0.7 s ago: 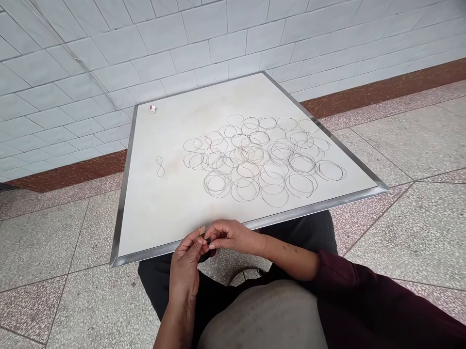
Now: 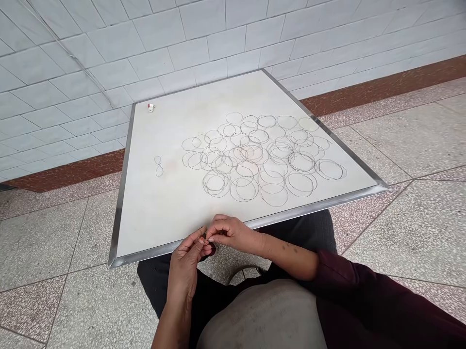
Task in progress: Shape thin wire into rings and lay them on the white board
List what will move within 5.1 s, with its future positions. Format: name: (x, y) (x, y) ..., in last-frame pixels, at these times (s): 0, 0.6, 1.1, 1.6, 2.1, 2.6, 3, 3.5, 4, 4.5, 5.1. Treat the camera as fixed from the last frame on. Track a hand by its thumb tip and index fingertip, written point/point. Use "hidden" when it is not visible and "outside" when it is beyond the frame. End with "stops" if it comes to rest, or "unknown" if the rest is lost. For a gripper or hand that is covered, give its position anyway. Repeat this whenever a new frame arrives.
thin wire piece: (205, 239) (204, 238) (206, 235) (205, 235) (203, 234) (203, 243) (205, 252) (205, 259) (206, 259) (207, 257) (205, 254)
left hand: (205, 237)/(203, 229) (205, 236)/(204, 231) (204, 234)/(202, 231) (202, 231)/(199, 221) (201, 234)/(192, 224) (200, 243)/(194, 232) (199, 249)/(194, 232) (203, 257)/(195, 236) (204, 260)/(199, 240) (207, 261)/(197, 240) (203, 257)/(198, 240)
right hand: (208, 241)/(205, 241) (208, 239)/(207, 242) (211, 233)/(206, 236) (214, 235)/(209, 236) (210, 235)/(207, 236) (210, 247)/(207, 251) (208, 257)/(205, 242) (210, 263)/(204, 247) (209, 254)/(210, 252) (210, 254)/(205, 250) (207, 252)/(201, 243)

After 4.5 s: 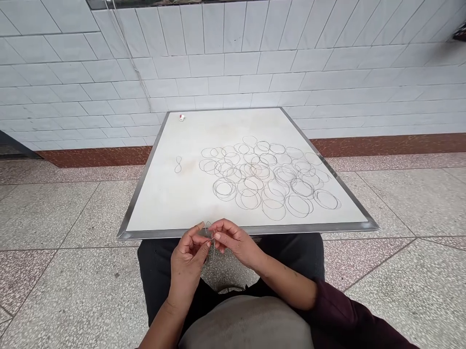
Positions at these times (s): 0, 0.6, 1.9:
left hand: (211, 240)/(204, 225) (208, 237)/(204, 226) (207, 238)/(214, 234)

